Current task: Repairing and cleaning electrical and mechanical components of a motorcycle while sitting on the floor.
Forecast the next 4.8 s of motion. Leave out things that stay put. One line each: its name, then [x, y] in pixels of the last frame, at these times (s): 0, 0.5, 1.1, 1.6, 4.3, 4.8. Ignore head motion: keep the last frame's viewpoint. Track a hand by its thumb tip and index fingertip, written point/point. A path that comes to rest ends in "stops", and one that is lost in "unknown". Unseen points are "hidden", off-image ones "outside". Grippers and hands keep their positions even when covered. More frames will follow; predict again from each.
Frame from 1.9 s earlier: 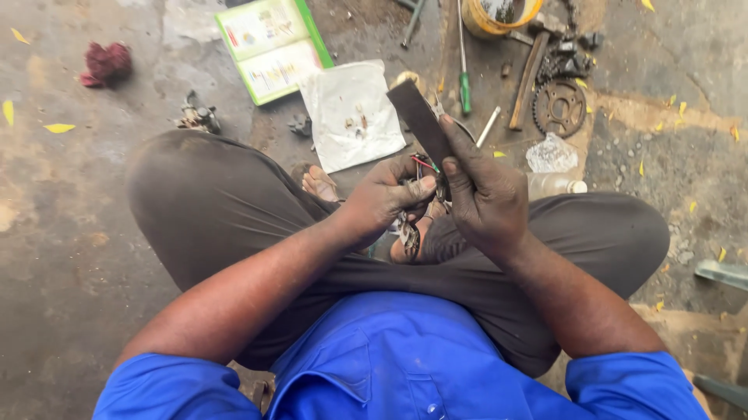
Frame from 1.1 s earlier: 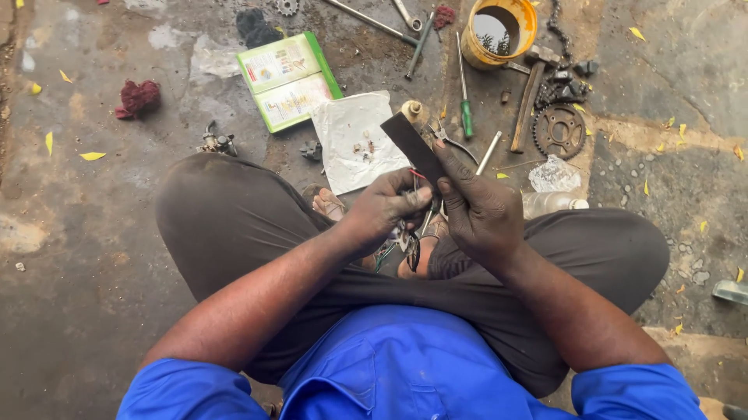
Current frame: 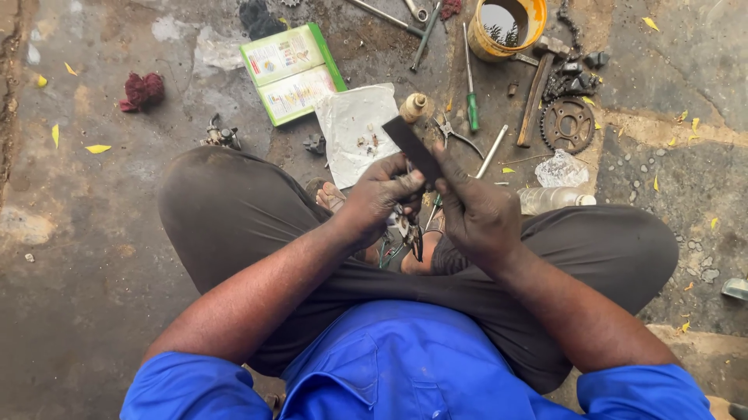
flat dark metal file: [416, 153] [420, 138] [414, 138] [411, 142] hidden [730, 104]
wiring harness with connectors: [404, 212] [400, 207] [400, 209] [398, 207] [168, 220] [154, 220]
left hand: [424, 173]/[428, 179] [422, 166]/[426, 170] [422, 161]/[424, 167] [419, 158]/[425, 164] [144, 245]/[158, 247] unknown

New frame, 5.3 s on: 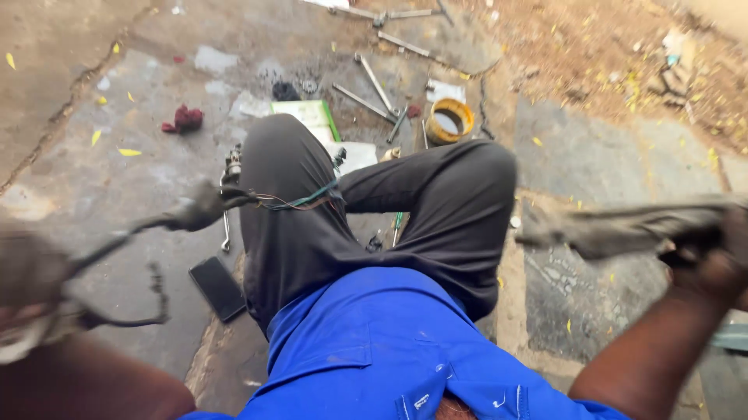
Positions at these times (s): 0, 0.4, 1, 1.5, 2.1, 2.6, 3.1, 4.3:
flat dark metal file: [639, 172] [606, 171] [339, 208] [336, 219] [456, 191] [402, 205] [325, 226] [326, 232]
wiring harness with connectors: [146, 224] [290, 241] [318, 247] [322, 263] [319, 259] [325, 255] [322, 262] [322, 266]
dirty grey-beige rag: [625, 229] [494, 255] [312, 219] [322, 230] [391, 228] [386, 221] stops
left hand: outside/[10, 296] [298, 208]/[305, 209] [330, 226]/[337, 220] [334, 242]/[337, 236] [327, 243]/[331, 247] [333, 240]/[336, 243] [327, 235]/[328, 239] [324, 234]/[326, 241]
right hand: [726, 225]/[725, 227] [543, 209]/[548, 195] [333, 231]/[331, 216] [334, 240]/[335, 229] [447, 225]/[447, 225] [405, 218]/[405, 204] [338, 232]/[325, 215] [342, 243]/[326, 219]

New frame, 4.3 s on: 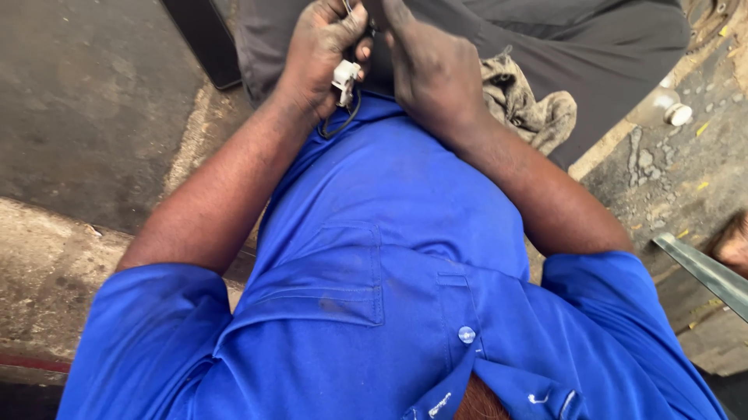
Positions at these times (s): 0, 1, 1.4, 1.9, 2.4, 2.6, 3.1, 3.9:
left hand: [365, 2]/[365, 18] [367, 7]/[371, 17] outside/[364, 13] outside/[361, 10] outside/[358, 11] outside/[358, 11] outside/[356, 9] outside/[355, 4]
right hand: [394, 43]/outside [392, 14]/[394, 9] [396, 30]/outside [392, 35]/outside [394, 39]/outside [393, 24]/outside [391, 36]/outside [391, 34]/outside

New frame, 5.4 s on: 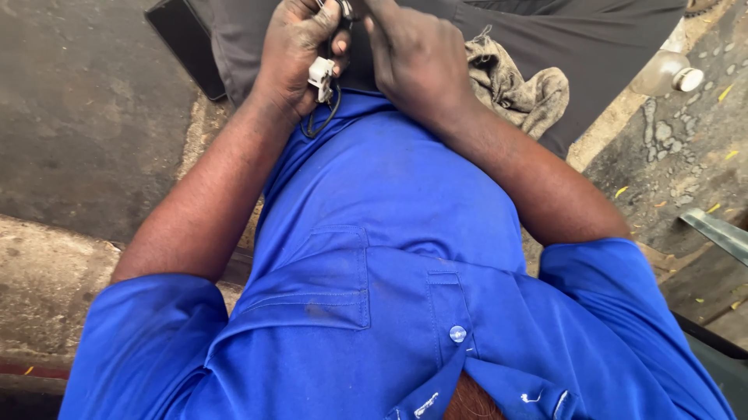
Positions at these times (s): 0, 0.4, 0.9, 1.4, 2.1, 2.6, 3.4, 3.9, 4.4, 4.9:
flat dark metal file: [359, 8] [355, 11] [358, 7] [355, 8] [360, 1] [362, 3] [363, 3] outside outside hidden
left hand: outside/[336, 13] outside/[334, 8] outside/[335, 10] outside/[332, 7] outside/[342, 11] [343, 2]/[343, 14] [340, 1]/[337, 15] [349, 10]/[344, 15] [341, 10]/[340, 15] [354, 24]/[352, 36]
right hand: [371, 23]/outside [369, 36]/outside [364, 15]/outside [370, 28]/outside [373, 26]/outside [380, 27]/outside [377, 19]/outside [374, 9]/outside [389, 7]/outside [391, 4]/outside

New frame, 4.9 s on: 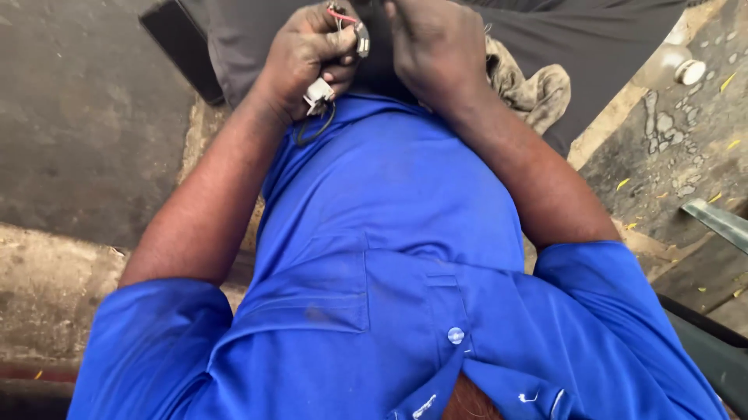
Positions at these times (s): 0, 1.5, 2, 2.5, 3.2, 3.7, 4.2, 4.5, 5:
flat dark metal file: hidden [380, 4] hidden hidden outside outside outside [528, 29] outside
wiring harness with connectors: [332, 70] [346, 65] [348, 64] [302, 55] [353, 50] [344, 59] [336, 46] [341, 63] [344, 67]
dirty grey-beige rag: [526, 89] [526, 89] [526, 89] [526, 89] [526, 89] [526, 89] [526, 89] [526, 89] [423, 47]
left hand: [354, 27]/[352, 39] [366, 34]/[362, 43] [360, 29]/[364, 28] [299, 11]/[319, 46] [361, 37]/[359, 31] [355, 35]/[374, 32] [344, 25]/[334, 30] [345, 44]/[349, 37] [369, 30]/[367, 33]
right hand: [391, 7]/outside [438, 67]/[413, 2] unknown

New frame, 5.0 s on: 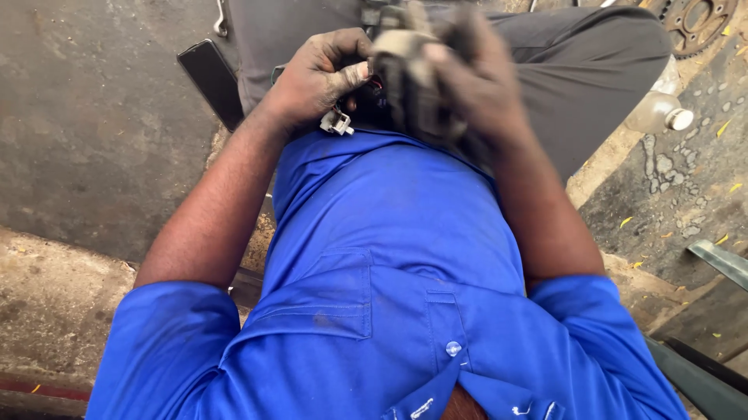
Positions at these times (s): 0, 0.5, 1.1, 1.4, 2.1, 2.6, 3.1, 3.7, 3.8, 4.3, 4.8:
flat dark metal file: [423, 26] [364, 31] [384, 42] [402, 57] [444, 92] [353, 52] [354, 44] [354, 47] [351, 39] stops
wiring harness with connectors: [351, 99] [339, 114] [342, 112] [362, 100] [357, 95] [351, 101] [352, 99] [353, 99] [351, 98] [352, 97] [348, 92]
dirty grey-beige rag: [418, 84] [350, 53] [363, 61] [397, 73] [516, 148] stops
left hand: [374, 69]/[373, 71] [363, 72]/[366, 69] [368, 63]/[371, 62] [372, 80]/[374, 82] [371, 71]/[372, 75] [367, 70]/[371, 67] [369, 69]/[374, 70] [365, 65]/[373, 65] [367, 67]/[372, 70] [365, 66]/[373, 66] [357, 59]/[364, 60]
right hand: [432, 61]/[436, 46] [360, 49]/[377, 37] [367, 58]/[376, 38] [388, 21]/[396, 14] [470, 94]/[470, 83] [372, 54]/[380, 50] [377, 51]/[381, 43] [375, 53]/[380, 47] [375, 51]/[379, 44] [375, 49]/[382, 45] [382, 46]/[388, 39]

